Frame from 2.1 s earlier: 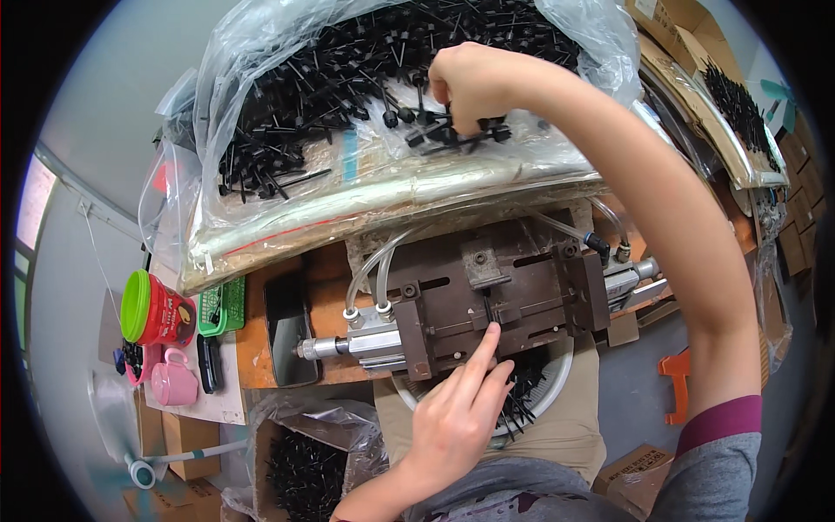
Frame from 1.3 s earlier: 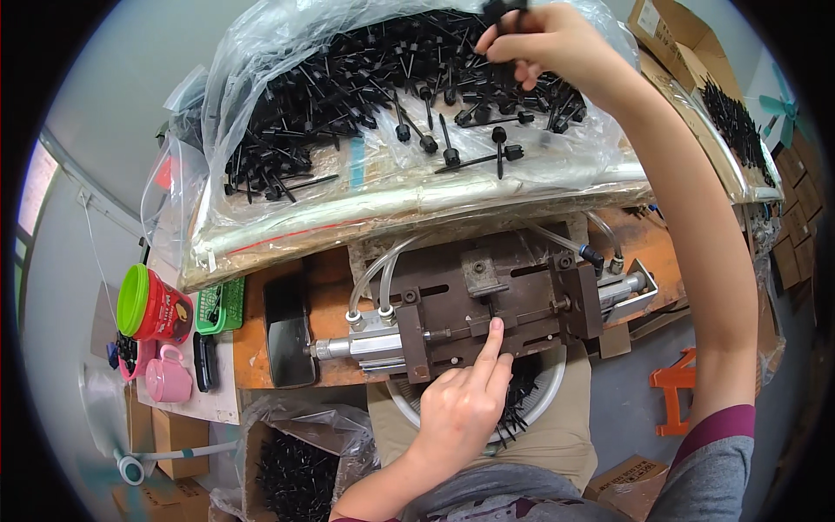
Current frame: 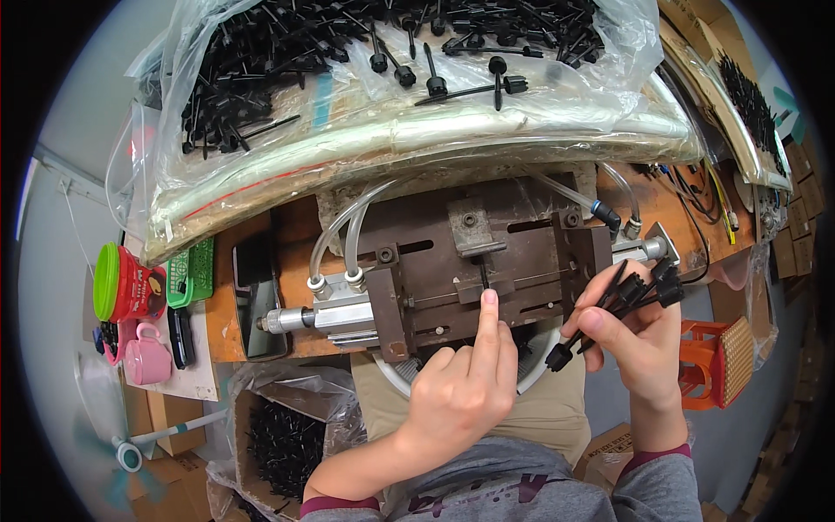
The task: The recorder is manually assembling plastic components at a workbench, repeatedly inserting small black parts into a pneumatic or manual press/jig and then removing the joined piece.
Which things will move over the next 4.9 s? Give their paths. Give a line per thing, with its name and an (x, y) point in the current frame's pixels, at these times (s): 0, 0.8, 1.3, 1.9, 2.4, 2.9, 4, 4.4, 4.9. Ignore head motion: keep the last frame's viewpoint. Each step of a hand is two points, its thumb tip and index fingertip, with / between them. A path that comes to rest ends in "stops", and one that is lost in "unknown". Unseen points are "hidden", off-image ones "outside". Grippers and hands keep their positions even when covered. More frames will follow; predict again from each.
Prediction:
bunch of black plastic stems: (626, 300) (637, 352) (567, 384) (598, 366) (559, 381) (618, 343) (485, 279) hidden hidden
black plastic stem with knob: hidden hidden hidden hidden hidden hidden (391, 42) (417, 198) (488, 280)
black plastic stem with knob: hidden hidden hidden hidden hidden hidden hidden (538, 32) (484, 82)
left hand: (493, 349)/(490, 326) (491, 362)/(492, 344) (533, 405)/(533, 363) (486, 354)/(494, 331) (540, 424)/(544, 380) (490, 358)/(493, 334) (391, 58)/(425, 11) (438, 299)/(443, 251) (491, 356)/(495, 335)
right hand: (576, 313)/(584, 299) (576, 334)/(575, 308) (558, 376)/(555, 346) (578, 326)/(575, 306) (549, 357)/(545, 320) (592, 421)/(616, 262) (499, 357)/(512, 330) (537, 50)/(532, 39) (511, 103)/(506, 95)

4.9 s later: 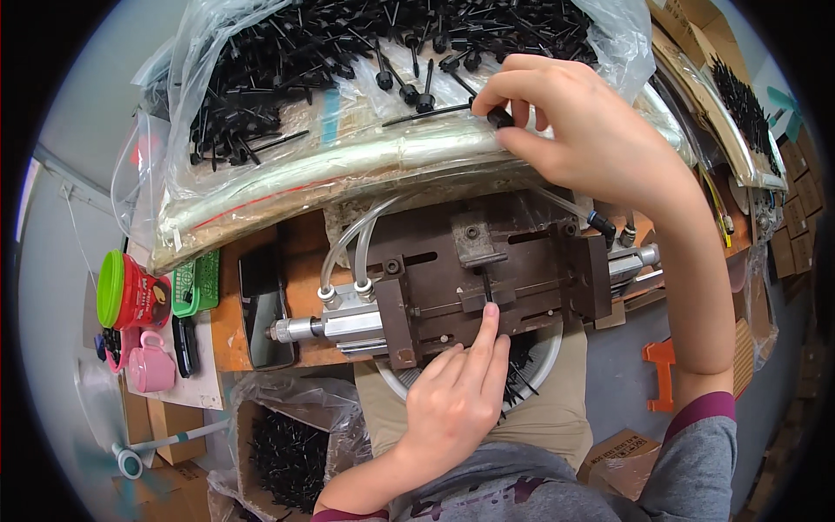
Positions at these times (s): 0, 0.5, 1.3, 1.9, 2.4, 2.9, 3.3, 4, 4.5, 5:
black plastic stem with knob: (483, 102) (524, 291) (492, 297) hidden hidden hidden hidden hidden hidden hidden
black plastic stem with knob: (437, 112) (437, 112) (390, 133) (475, 295) (484, 288) (485, 280) (486, 289) hidden hidden hidden
bunch of black plastic stems: hidden hidden hidden (478, 54) (469, 84) (517, 16) outside (559, 291) (598, 296) (566, 343)
left hand: (492, 363)/(495, 342) (480, 324)/(489, 291) (422, 193)/(439, 134) (485, 398)/(504, 365) (497, 366)/(498, 343) (494, 359)/(495, 341) (507, 379)/(504, 355) (502, 427)/(507, 392) (496, 365)/(497, 341) (523, 406)/(536, 378)
right hand: (507, 120)/(502, 112) (539, 352)/(537, 325) (555, 108)/(558, 74) (515, 74)/(463, 42) (501, 91)/(477, 74) (516, 29)/(516, 11) outside (554, 283)/(542, 263) (576, 298)/(590, 301) (533, 342)/(541, 329)

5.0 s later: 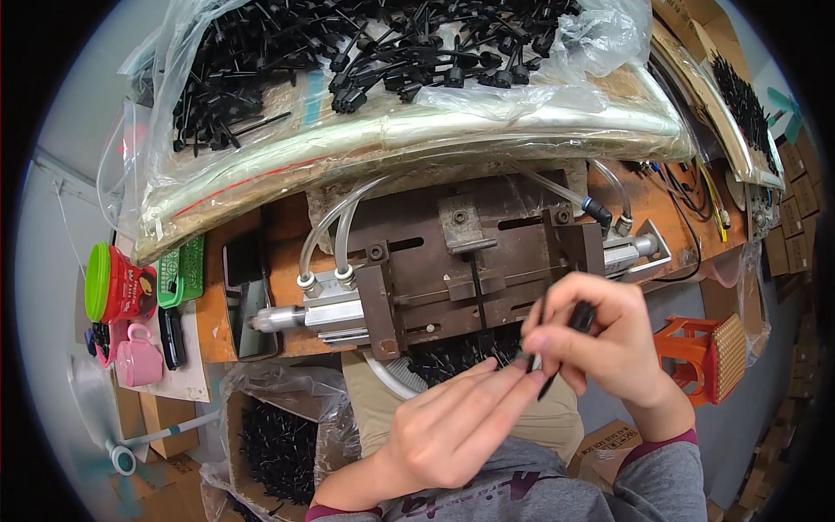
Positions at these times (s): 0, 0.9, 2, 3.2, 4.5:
bunch of black plastic stems: (558, 337) (506, 288) hidden hidden hidden
bunch of black plastic stems: hidden hidden (445, 58) (551, 210) (566, 300)
left hand: (513, 401)/(527, 373) (433, 266)/(426, 230) (476, 372)/(475, 338) (486, 361)/(471, 291) (501, 399)/(507, 366)
right hand: (524, 336)/(533, 321) (521, 360)/(523, 338) (479, 67)/(429, 41) (533, 220)/(511, 209) (552, 326)/(545, 296)

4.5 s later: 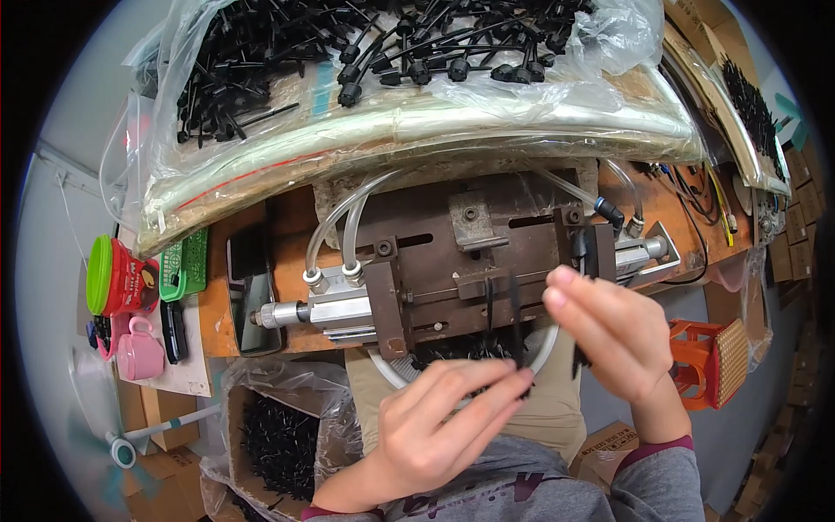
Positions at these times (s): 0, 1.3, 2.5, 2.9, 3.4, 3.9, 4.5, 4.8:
bunch of black plastic stems: (579, 300) (618, 306) (490, 287) hidden hidden hidden hidden hidden
black plastic stem with knob: hidden hidden (368, 127) (489, 284) (487, 267) hidden hidden hidden
bunch of black plastic stems: hidden hidden hidden (418, 66) outside (565, 133) (641, 269) (606, 322)
left hand: (510, 399)/(518, 366) (492, 353)/(493, 330) (395, 204)/(374, 155) (495, 373)/(496, 350) (498, 350)/(497, 328) (482, 336)/(464, 280) (494, 367)/(495, 343) (497, 352)/(497, 327)
right hand: (564, 326)/(558, 296) (610, 359)/(612, 283) (517, 225)/(521, 192) (469, 59)/(409, 48) (440, 27)/(442, 7) (557, 117)/(545, 119) (598, 279)/(603, 252) (592, 328)/(586, 294)

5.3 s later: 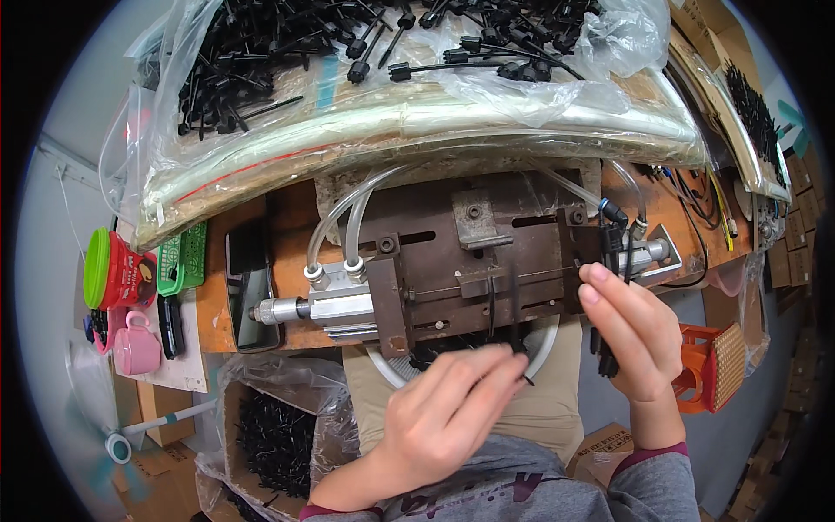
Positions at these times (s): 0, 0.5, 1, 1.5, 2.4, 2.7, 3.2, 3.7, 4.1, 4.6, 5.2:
bunch of black plastic stems: (611, 300) (605, 336) (553, 353) (631, 334) (585, 335) (646, 291) (650, 298) (537, 287) (486, 271) hidden hidden
black plastic stem with knob: (438, 67) (438, 67) (438, 67) (438, 67) (438, 67) (438, 67) (438, 67) (438, 67) (435, 70) (484, 230) (488, 277)
bunch of black plastic stems: hidden hidden hidden hidden hidden hidden hidden hidden hidden (535, 59) (457, 71)
left hand: (509, 386)/(515, 359) (503, 366)/(506, 336) (539, 437)/(535, 391) (496, 377)/(504, 346) (526, 448)/(558, 430) (497, 373)/(506, 353) (489, 355)/(496, 331) (462, 220)/(465, 202) (406, 78)/(410, 54) (485, 357)/(487, 310) (496, 365)/(498, 341)
right hand: (586, 322)/(582, 290) (587, 351)/(583, 320) (540, 382)/(533, 348) (599, 341)/(610, 324) (599, 301)/(582, 296) (666, 307)/(628, 260) (692, 354)/(649, 246) (534, 366)/(542, 341) (505, 353)/(504, 341) (553, 50)/(556, 23) (507, 86)/(476, 61)

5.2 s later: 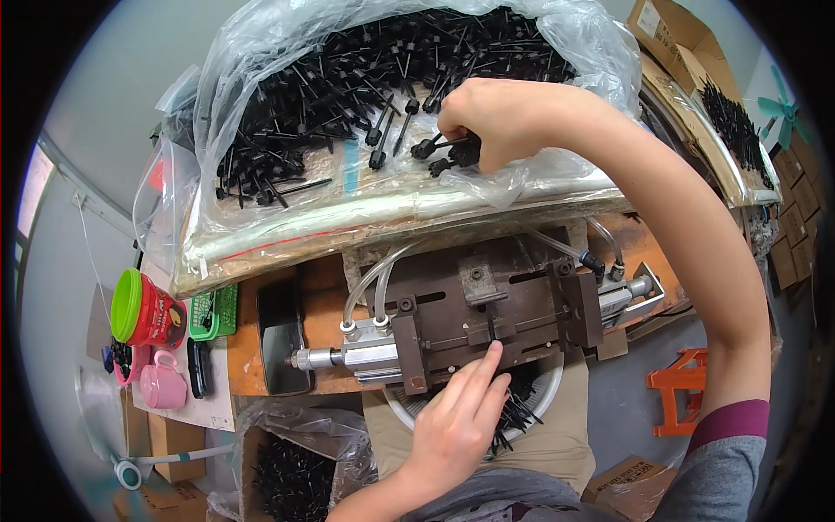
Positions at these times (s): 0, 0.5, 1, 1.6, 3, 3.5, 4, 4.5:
bunch of black plastic stems: (457, 151) (445, 148) (482, 62) (519, 378) (563, 386) (577, 358) (585, 314) (582, 321)
black plastic stem with knob: hidden hidden hidden hidden (507, 350) (491, 322) (489, 344) (491, 322)
left hand: (502, 400)/(502, 379) (502, 387)/(501, 369) (502, 390)/(499, 374) (495, 427)/(477, 369) (511, 413)/(512, 383) (505, 393)/(501, 371) (501, 413)/(499, 387) (503, 392)/(500, 369)
right hand: (498, 163)/(472, 140) (488, 152)/(466, 136) (478, 90)/(472, 75) (534, 387)/(516, 364) (561, 411)/(554, 392) (579, 377)/(570, 353) (569, 351)/(572, 323) (583, 371)/(598, 328)

